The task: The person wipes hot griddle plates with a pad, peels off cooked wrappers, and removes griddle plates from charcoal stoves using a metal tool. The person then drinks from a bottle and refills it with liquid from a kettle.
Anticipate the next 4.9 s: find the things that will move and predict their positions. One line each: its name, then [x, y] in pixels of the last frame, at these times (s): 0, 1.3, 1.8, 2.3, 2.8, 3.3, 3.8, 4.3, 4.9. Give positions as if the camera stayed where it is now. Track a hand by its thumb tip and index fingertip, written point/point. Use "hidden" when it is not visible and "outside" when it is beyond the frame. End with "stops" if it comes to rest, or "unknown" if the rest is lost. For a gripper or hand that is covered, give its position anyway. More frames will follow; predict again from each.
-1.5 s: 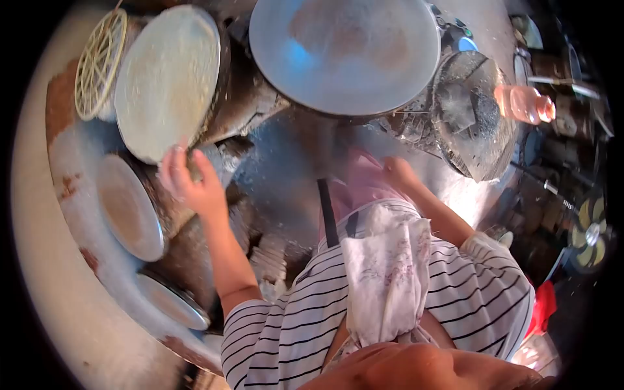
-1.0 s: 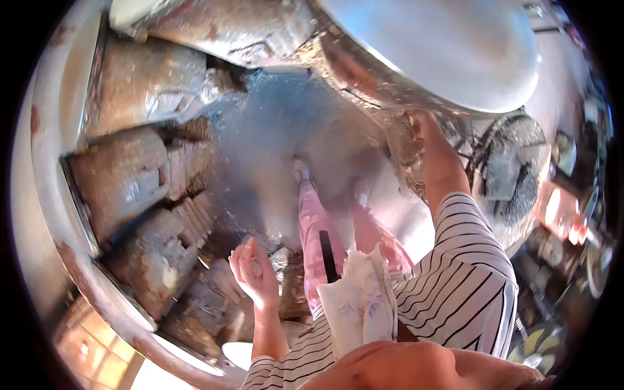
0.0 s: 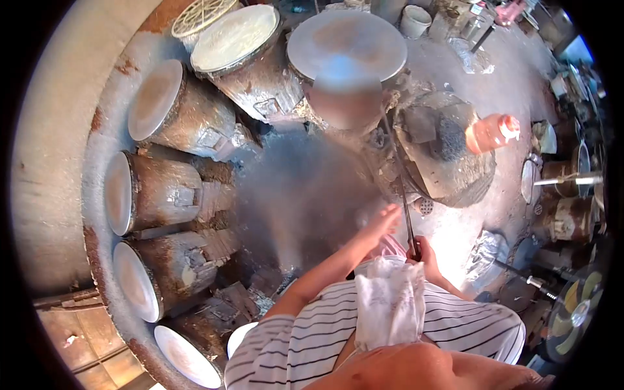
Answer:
long metal tongs: [402, 190] [393, 70] [384, 99] [286, 150] [300, 124] [278, 126] [208, 114] [193, 101] [139, 75]
round metal griddle plate: [347, 46] [356, 31] [252, 55] [261, 142] [298, 128] [301, 137] stops
round metal griddle plate: [156, 99] [156, 99] [156, 99] [156, 99] [156, 99] [156, 99] [156, 99] [149, 94] [98, 96]
left hand: [398, 208]/[397, 207] [404, 95]/[402, 90] [416, 122]/[409, 126] [288, 144]/[296, 152] [276, 208]/[280, 213] [255, 176]/[261, 180] [227, 113]/[227, 112] [194, 91]/[192, 93] [150, 71]/[148, 72]
right hand: [404, 259]/[409, 243] [413, 115]/[406, 102] [463, 187]/[429, 160] [287, 155]/[286, 156] [304, 121]/[304, 126] [284, 119]/[288, 137] [238, 130]/[237, 127] [201, 108]/[198, 104] [164, 91]/[160, 88]

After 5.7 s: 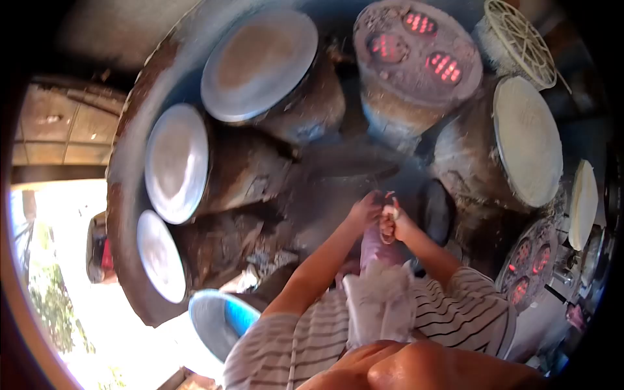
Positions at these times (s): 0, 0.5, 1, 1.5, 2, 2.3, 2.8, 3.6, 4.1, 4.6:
long metal tongs: [384, 203] [369, 142] [339, 251] [302, 176] [249, 102] [332, 240] [335, 284] [292, 201] [254, 277] [233, 262]
round metal griddle plate: [353, 164] [360, 150] stops
round metal griddle plate: [259, 64] [259, 64] [259, 64] [259, 64] [224, 35] [195, 88] [298, 242] hidden hidden hidden
left hand: [376, 194]/[380, 203] [344, 219]/[349, 218] [346, 249]/[345, 230] [326, 206]/[314, 182] [272, 100]/[263, 80] [371, 303]/[368, 265] [362, 288]/[369, 295] [283, 234]/[295, 235] [285, 297]/[282, 283] [259, 281]/[251, 262]
right hand: [381, 211]/[387, 215] [365, 133]/[373, 153] [350, 290]/[344, 273] [326, 242]/[321, 211] [255, 144]/[257, 139] [386, 339]/[381, 314] [373, 338]/[368, 323] [301, 209]/[303, 208] [303, 321]/[298, 304] [280, 305]/[272, 281]

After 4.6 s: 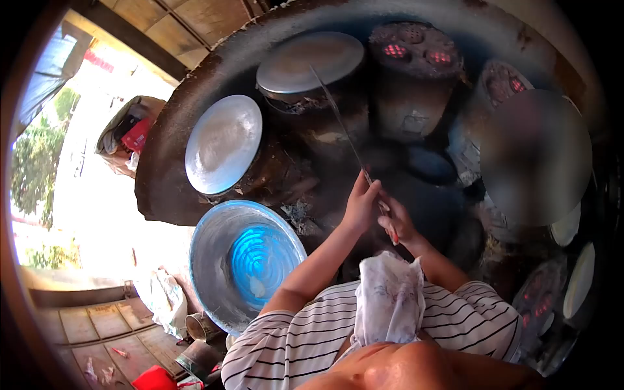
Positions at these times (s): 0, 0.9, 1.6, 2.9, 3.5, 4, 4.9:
long metal tongs: [357, 156] [425, 178] [378, 205] [295, 225] [251, 168] [303, 157] [346, 213]
round metal griddle plate: [311, 63] [328, 78] [357, 209] hidden hidden hidden hidden
round metal griddle plate: [223, 144] [223, 144] [223, 144] [223, 144] [223, 144] [213, 125] [329, 196]
left hand: [377, 183]/[371, 167] [447, 215]/[437, 193] [377, 202]/[381, 204] [329, 241]/[326, 237] [272, 176]/[267, 170] [323, 209]/[306, 196] [342, 224]/[353, 224]
right hand: [380, 219]/[376, 196] [440, 283]/[429, 244] [377, 216]/[381, 217] [343, 279]/[331, 263] [274, 206]/[265, 188] [348, 263]/[328, 220] [345, 217]/[350, 220]

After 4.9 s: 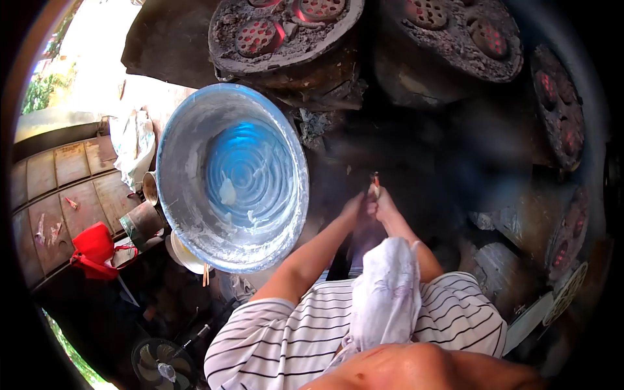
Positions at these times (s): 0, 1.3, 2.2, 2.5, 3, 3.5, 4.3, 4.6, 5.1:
long metal tongs: [375, 183] [375, 356] [401, 374] [416, 382] stops
round metal griddle plate: [371, 151] [363, 319] hidden hidden hidden hidden hidden hidden hidden
thin round pale wrapper: [522, 326] [522, 326] [520, 326] [520, 322] [525, 336] [532, 349] [471, 378] [470, 382] [475, 379]
left hand: [362, 189]/[373, 197] [374, 352]/[376, 348] [515, 329]/[515, 335] [520, 326]/[519, 330] [535, 345]/[536, 349] unknown
right hand: [371, 186]/[373, 194] [349, 383]/[358, 382] [392, 382]/[390, 387] outside [485, 381]/[489, 383] [504, 378]/[504, 377] [463, 389]/[462, 389] outside [345, 377]/[348, 384]

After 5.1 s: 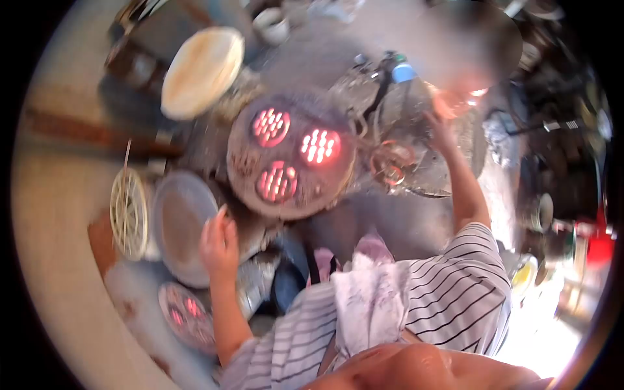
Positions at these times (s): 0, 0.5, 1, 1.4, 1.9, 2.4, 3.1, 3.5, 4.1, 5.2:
dark steel wool scrub pad: [307, 173] [300, 194] [176, 252] [167, 290] [168, 300] [148, 265] [145, 196] [141, 230] [176, 285] [155, 223]
left hand: [228, 225]/[224, 211] [222, 300]/[210, 293] [204, 340]/[203, 335] [198, 338]/[198, 334] [196, 332]/[198, 327] [182, 316]/[184, 310] [185, 318]/[185, 313] [187, 329]/[189, 325] [201, 326]/[201, 320] [170, 218]/[166, 211]
right hand: [438, 136]/[432, 115] [315, 198]/[301, 166] [192, 244]/[188, 235] [191, 280]/[187, 277] [187, 288]/[183, 288] [164, 254]/[159, 254] [155, 194]/[157, 186] [153, 224]/[150, 221] [203, 283]/[195, 281] [172, 228]/[171, 222]

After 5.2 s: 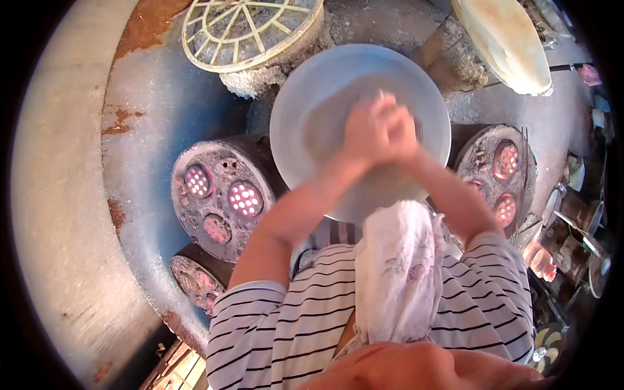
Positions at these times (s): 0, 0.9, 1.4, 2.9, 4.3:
long metal tongs: [524, 190] [524, 190] [524, 190] [524, 190] [428, 195]
dark steel wool scrub pad: [402, 127] [339, 175] [446, 149] [518, 309] hidden
left hand: [400, 127]/[401, 113] [321, 167]/[322, 155] [393, 195]/[399, 175] [474, 313]/[481, 309] [461, 309]/[460, 300]
right hand: [365, 123]/[366, 112] [306, 172]/[303, 163] [433, 136]/[445, 125] [509, 283]/[526, 274] [456, 310]/[455, 296]

